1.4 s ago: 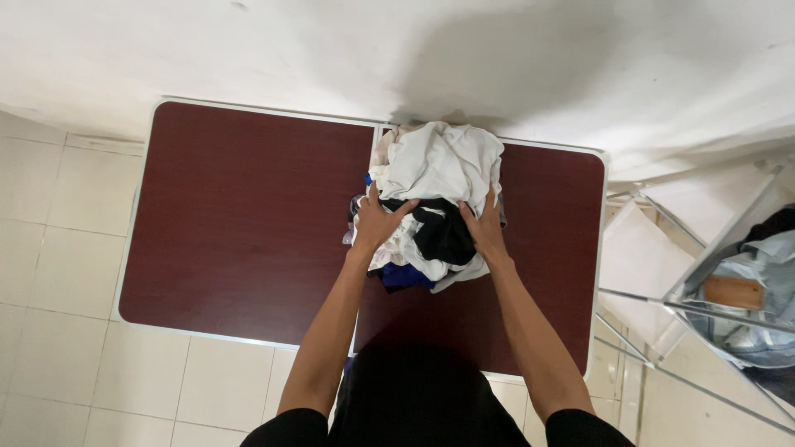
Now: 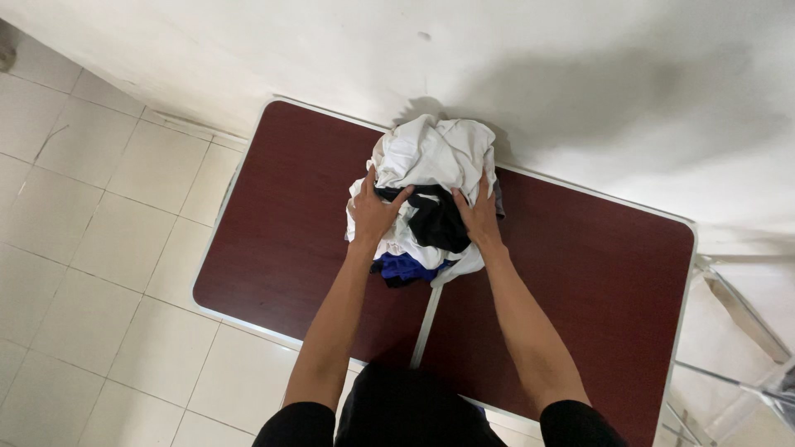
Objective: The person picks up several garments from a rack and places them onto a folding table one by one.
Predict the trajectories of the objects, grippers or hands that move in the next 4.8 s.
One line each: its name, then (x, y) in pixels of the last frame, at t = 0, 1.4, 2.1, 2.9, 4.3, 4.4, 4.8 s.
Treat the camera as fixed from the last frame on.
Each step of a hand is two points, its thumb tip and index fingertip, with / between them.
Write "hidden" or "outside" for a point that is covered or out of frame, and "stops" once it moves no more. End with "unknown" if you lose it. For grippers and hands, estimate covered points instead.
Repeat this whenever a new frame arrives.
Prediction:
pile of white, black and blue clothes: (425, 199) (360, 173) (353, 165) (355, 161) (320, 144) (323, 143) (330, 139)
left hand: (413, 190)/(371, 164) (342, 164)/(306, 147) (353, 176)/(323, 154) (359, 182)/(306, 148) (310, 147)/(300, 137) (311, 153)/(303, 139) (314, 151)/(291, 133)
right hand: (454, 192)/(485, 166) (380, 150)/(403, 120) (382, 148)/(401, 118) (372, 157)/(394, 120) (323, 152)/(332, 109) (327, 149)/(336, 109) (339, 137)/(343, 121)

